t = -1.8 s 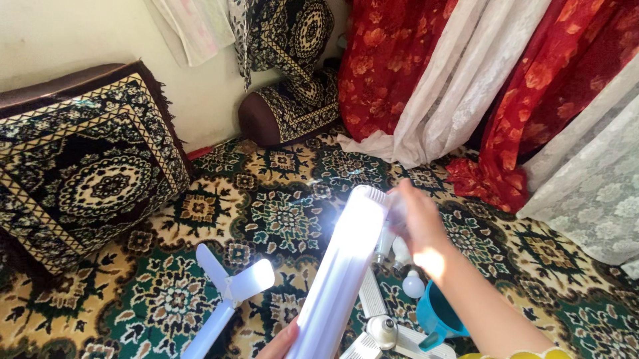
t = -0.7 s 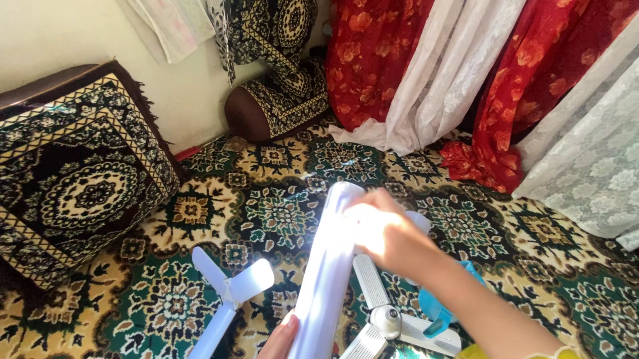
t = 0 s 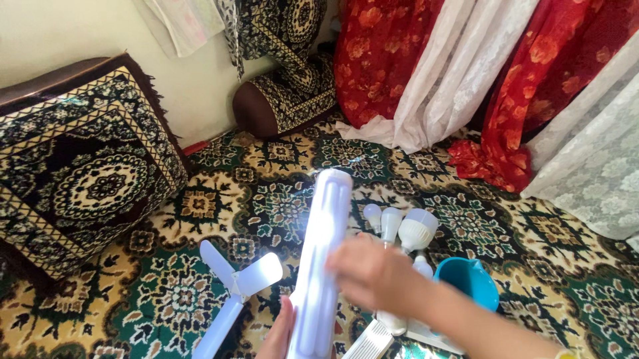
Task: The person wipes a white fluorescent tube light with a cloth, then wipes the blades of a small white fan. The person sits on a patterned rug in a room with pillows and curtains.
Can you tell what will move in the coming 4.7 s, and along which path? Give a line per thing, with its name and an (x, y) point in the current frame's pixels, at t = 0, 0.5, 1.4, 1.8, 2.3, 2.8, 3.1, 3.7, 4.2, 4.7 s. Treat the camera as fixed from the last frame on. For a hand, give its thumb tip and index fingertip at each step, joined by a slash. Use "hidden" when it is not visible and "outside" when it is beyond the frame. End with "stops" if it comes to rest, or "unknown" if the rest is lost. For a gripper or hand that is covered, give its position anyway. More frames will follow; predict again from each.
white tube light: (321, 265) (326, 270) (296, 255) (281, 241) (294, 240) (300, 247) (295, 247) (293, 249) (288, 247) (287, 244)
small grey-white cloth: (351, 219) (341, 224) (330, 323) (335, 322) (336, 313) (332, 308) (333, 341) (329, 329) (342, 303) (328, 299)
left hand: (286, 296)/(320, 292) (294, 300)/(327, 299) (273, 285)/(303, 278) (265, 283)/(293, 273) (273, 286)/(296, 274) (279, 286)/(305, 284) (276, 288)/(297, 282) (277, 286)/(299, 279) (267, 280)/(309, 280) (274, 283)/(295, 274)
right hand: (340, 282)/(331, 266) (346, 236)/(340, 227) (322, 312)/(321, 309) (330, 300)/(322, 300) (318, 319)/(326, 304) (317, 310)/(326, 303) (312, 334)/(320, 327) (315, 334)/(320, 326) (346, 310)/(331, 298) (316, 303)/(319, 289)

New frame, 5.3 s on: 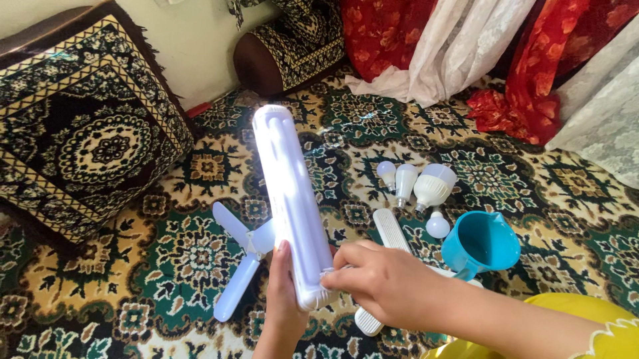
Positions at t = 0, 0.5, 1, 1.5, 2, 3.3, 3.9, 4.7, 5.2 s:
white tube light: (293, 206) (301, 205) (302, 203) (338, 219) (364, 223) (360, 168) (363, 178) stops
small grey-white cloth: (334, 273) (360, 274) (345, 276) (376, 291) (382, 293) hidden hidden (378, 272) (344, 229)
small white fan with three smooth blades: (254, 248) (254, 248) (254, 248) (254, 248) (254, 248) (254, 248) (253, 241) (258, 162) (213, 183)
left hand: (281, 243)/(306, 233) (286, 241)/(316, 234) (291, 241)/(312, 234) (302, 249)/(326, 243) (310, 254)/(309, 243) (250, 291)/(247, 292) (271, 278)/(255, 272) (232, 228)/(273, 225) (232, 213)/(257, 192)
right hand: (353, 295)/(327, 284) (363, 279)/(350, 264) (345, 283)/(338, 269) (342, 253)/(340, 249) (348, 252)/(346, 254) (343, 182)/(356, 182) (273, 227)/(279, 223) (351, 212)/(326, 218) (297, 252)/(278, 234)

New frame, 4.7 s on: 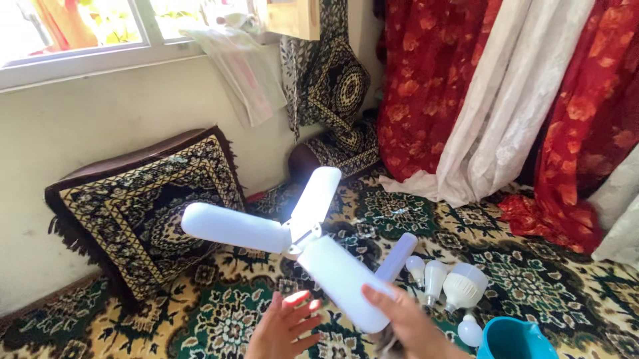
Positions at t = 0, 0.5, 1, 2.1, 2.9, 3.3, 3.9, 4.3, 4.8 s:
small grey-white cloth: (387, 342) (362, 300) (341, 265) (286, 337) (283, 334) (316, 315) (329, 289) (318, 293) (323, 294)
small white fan with three smooth blades: (301, 239) (265, 252) (268, 244) (298, 283) (283, 255) (319, 273) (319, 273) (320, 277) (324, 279)
left hand: (275, 290)/(306, 292) (280, 276)/(298, 262) (254, 275)/(293, 280) (277, 296)/(309, 299) (259, 286)/(302, 285) (290, 300)/(315, 297) (290, 304)/(319, 308) (309, 311)/(320, 299) (307, 309)/(322, 317)
right hand: (366, 285)/(348, 290) (323, 315)/(310, 300) (354, 268)/(352, 252) (306, 296)/(296, 285) (288, 347)/(290, 300) (311, 303)/(330, 280) (324, 273)/(317, 281) (306, 286)/(321, 290) (318, 279)/(321, 279)

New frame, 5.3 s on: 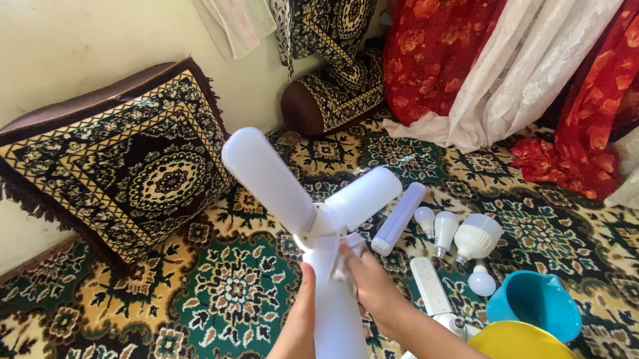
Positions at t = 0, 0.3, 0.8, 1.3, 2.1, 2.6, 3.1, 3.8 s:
small grey-white cloth: (347, 257) (336, 277) (349, 274) (350, 250) (285, 312) (307, 256) (289, 329) (279, 343)
small white fan with three smooth blades: (319, 229) (305, 231) (266, 216) (298, 227) (302, 232) (305, 233) (287, 237) (288, 232)
left hand: (307, 268)/(339, 275) (317, 266)/(323, 268) (281, 250)/(313, 242) (289, 249)/(314, 260) (272, 257)/(325, 249) (290, 260)/(334, 255) (269, 263)/(312, 250) (269, 263)/(311, 249)
right hand: (345, 246)/(335, 259) (332, 261)/(327, 259) (351, 243)/(332, 252) (350, 258)/(350, 240) (291, 353)/(274, 319) (313, 291)/(303, 258) (298, 341)/(281, 301) outside

